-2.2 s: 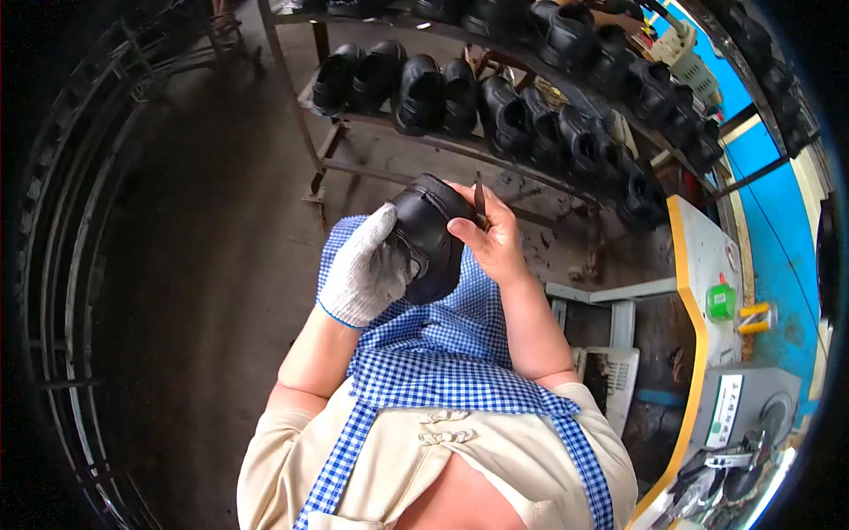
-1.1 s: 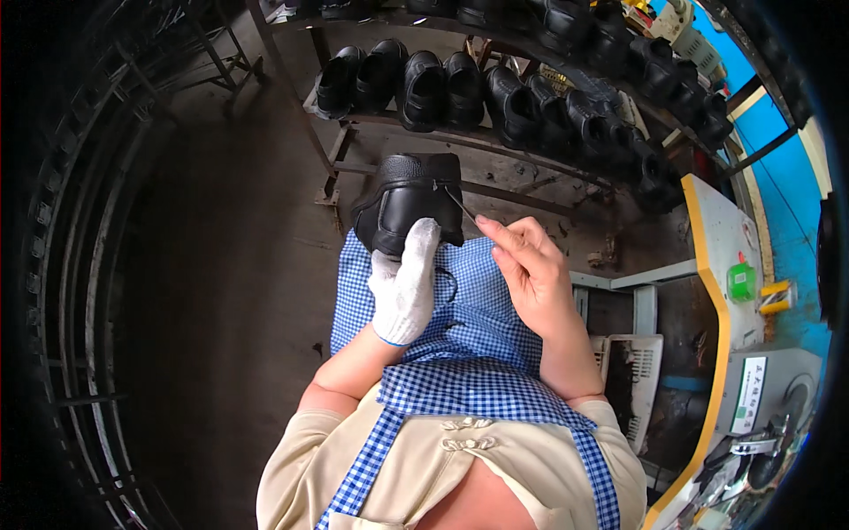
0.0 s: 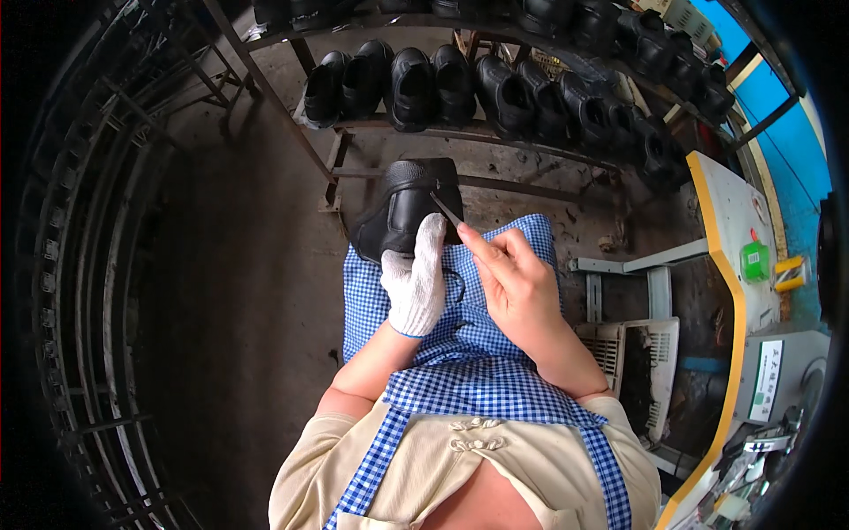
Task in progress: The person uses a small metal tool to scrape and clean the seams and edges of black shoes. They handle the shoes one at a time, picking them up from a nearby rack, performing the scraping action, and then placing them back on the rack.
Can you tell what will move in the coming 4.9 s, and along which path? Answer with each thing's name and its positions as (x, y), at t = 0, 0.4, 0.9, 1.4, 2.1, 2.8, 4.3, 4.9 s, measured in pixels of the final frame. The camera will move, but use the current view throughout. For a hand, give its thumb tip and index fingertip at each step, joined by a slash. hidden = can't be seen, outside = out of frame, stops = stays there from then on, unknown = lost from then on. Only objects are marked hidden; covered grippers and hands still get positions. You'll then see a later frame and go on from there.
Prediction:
black leather shoe: (409, 209) (397, 213) (397, 213) (447, 230) (457, 219) (442, 312) (439, 211) (444, 126)
scraping knife with yellow handle: (452, 217) (454, 217) (441, 202) (526, 216) (511, 259) (493, 306) hidden (615, 153)
left hand: (431, 222)/(432, 206) (435, 229)/(432, 211) (436, 230)/(432, 212) (460, 245)/(465, 221) (425, 308)/(414, 247) (479, 308)/(473, 236) (342, 159)/(345, 146) (353, 207)/(383, 197)
right hand: (474, 261)/(460, 223) (478, 266)/(463, 227) (466, 251)/(450, 209) (491, 218)/(491, 183) (537, 260)/(490, 235) (515, 272)/(494, 258) (501, 296)/(513, 220) (541, 237)/(538, 153)

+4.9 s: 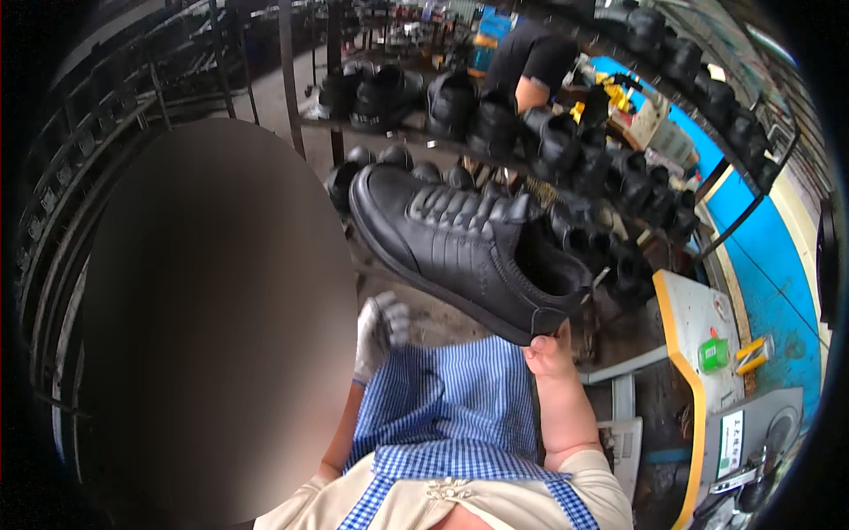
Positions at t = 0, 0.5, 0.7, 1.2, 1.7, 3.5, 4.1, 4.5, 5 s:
black leather shoe: (467, 252) outside outside outside hidden hidden hidden hidden hidden
black leather shoe: hidden hidden outside outside (400, 177) (431, 400) stops
left hand: (368, 299)/(394, 296) (398, 333)/(416, 327) (393, 328)/(412, 320) (380, 326)/(402, 317) (341, 291)/(377, 278) (457, 383)/(440, 338) (460, 381)/(442, 339) unknown
right hand: (529, 347)/(534, 282) outside outside outside (419, 298)/(448, 250) (492, 366)/(471, 352) stops

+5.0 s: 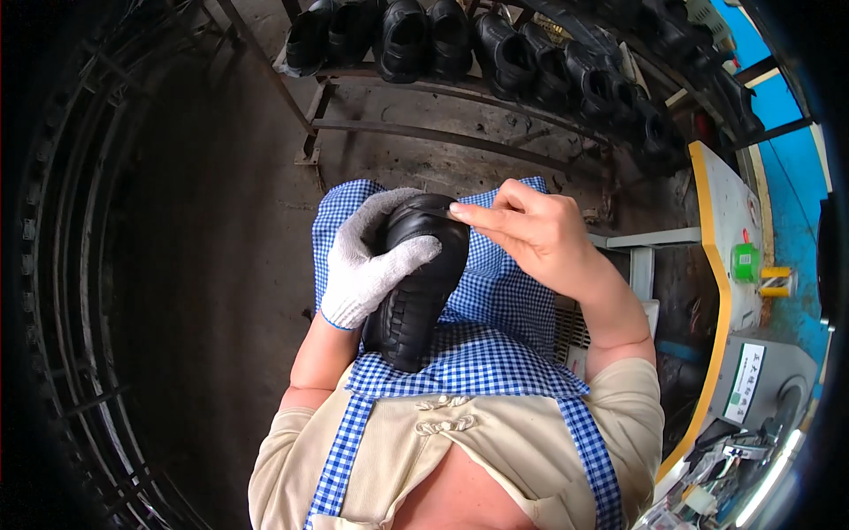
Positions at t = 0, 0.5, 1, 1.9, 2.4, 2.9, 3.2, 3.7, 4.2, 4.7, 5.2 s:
black leather shoe: (415, 281) (414, 251) (442, 253) (463, 259) (447, 261) (438, 265) (437, 266) (436, 262) (436, 255) (440, 255) (446, 266)
scraping knife with yellow handle: hidden (734, 265) (762, 290) (712, 236) (624, 174) (499, 313) (547, 301) (515, 305) (764, 317) (682, 279) (496, 218)
flat metal strip: hidden hidden hidden (632, 181) (533, 193) (486, 217) (503, 223) (489, 214) (746, 253) hidden hidden
left hand: (437, 249)/(415, 199) (399, 203)/(397, 167) (437, 200)/(440, 167) (487, 220)/(480, 185) (483, 227)/(464, 186) (476, 224)/(452, 187) (474, 227)/(453, 191) (465, 220)/(447, 185) (444, 205)/(442, 179) (447, 200)/(447, 177) (459, 230)/(451, 184)
right hand: (483, 230)/(458, 210) (720, 248)/(699, 252) (753, 278)/(749, 280) (666, 201)/(652, 195) (576, 196)/(565, 192) (502, 275)/(508, 253) (518, 271)/(530, 245) (500, 271)/(512, 248) (752, 286)/(751, 276) (768, 291)/(768, 299) (531, 245)/(519, 218)

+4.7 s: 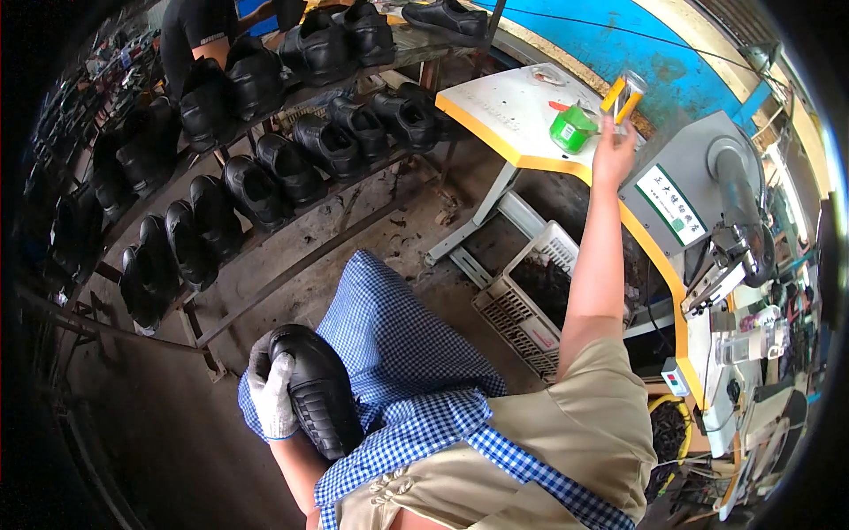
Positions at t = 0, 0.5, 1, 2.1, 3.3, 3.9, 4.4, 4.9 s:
black leather shoe: (316, 390) (309, 403) (312, 415) (302, 414) (317, 409) (325, 409) (315, 416) (313, 417)
scraping knife with yellow handle: (477, 244) (306, 349) (298, 357) (308, 354) (324, 341) (327, 342) (319, 363) (298, 365)
left hand: (282, 356)/(276, 335) (291, 379)/(271, 347) (304, 388)/(278, 356) (284, 395)/(262, 363) (322, 381)/(293, 352) (337, 383)/(303, 349) (315, 395)/(287, 358) (306, 392)/(279, 367)
right hand: (608, 122)/(618, 125) (345, 341)/(314, 338) (335, 352)/(299, 355) (346, 345)/(310, 350) (360, 326)/(322, 339) (364, 325)/(325, 337) (352, 352)/(323, 355) (335, 362)/(299, 363)

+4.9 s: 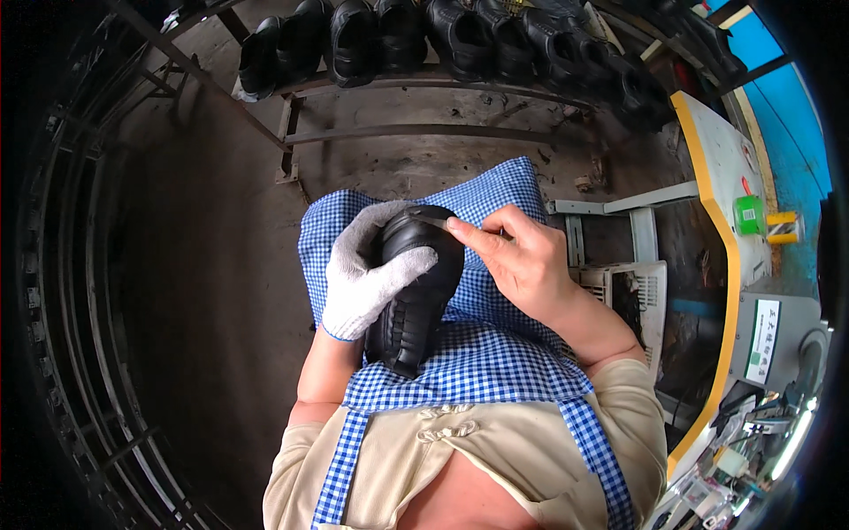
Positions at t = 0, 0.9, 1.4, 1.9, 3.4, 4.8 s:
black leather shoe: (415, 289) (417, 295) (424, 292) (428, 299) (423, 175) (401, 161)
scraping knife with yellow handle: (440, 223) (489, 232) (488, 232) (495, 215) (526, 150) (448, 151)
left hand: (435, 259)/(410, 211) (434, 265)/(407, 214) (456, 275)/(427, 215) (468, 276)/(443, 221) (333, 193)/(357, 181) (385, 175)/(394, 169)
right hand: (477, 246)/(452, 223) (527, 252)/(497, 234) (531, 249)/(502, 233) (542, 234)/(510, 222) (482, 217)/(494, 128) (491, 188)/(463, 155)

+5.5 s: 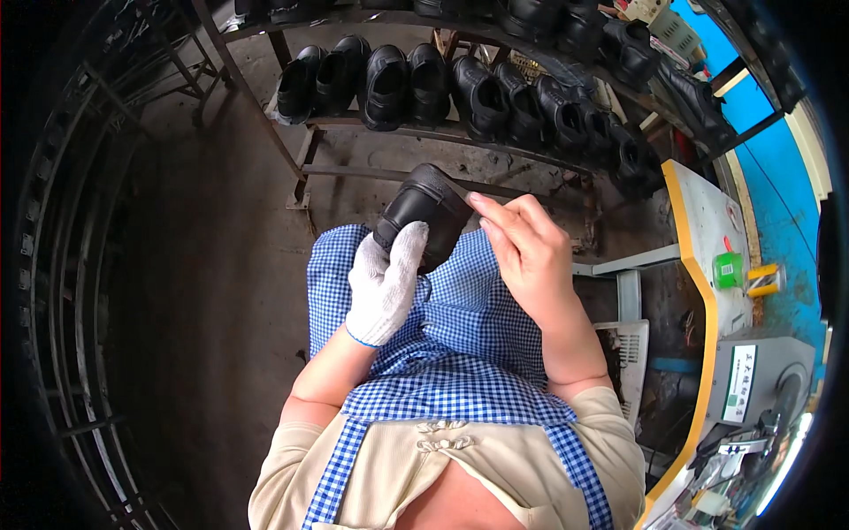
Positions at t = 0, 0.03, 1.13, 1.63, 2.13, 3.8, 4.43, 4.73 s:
black leather shoe: (424, 216) (423, 216) (426, 230) (394, 199) hidden hidden hidden hidden
black leather shoe: hidden hidden hidden hidden hidden (272, 207) (374, 316) (397, 329)
scraping knife with yellow handle: (462, 191) (465, 194) (455, 281) hidden hidden (404, 301) (435, 274) (441, 301)
left hand: (418, 229)/(424, 223) (415, 229)/(423, 223) (429, 241)/(435, 226) (438, 304)/(422, 292) (356, 287)/(354, 266) (269, 160)/(277, 143) (413, 277)/(409, 214) (440, 294)/(442, 238)
right hand: (482, 228)/(471, 198) (482, 228)/(475, 198) (476, 274)/(484, 252) (468, 248)/(439, 217) outside (428, 292)/(420, 277) (464, 249)/(454, 241) (479, 279)/(478, 264)

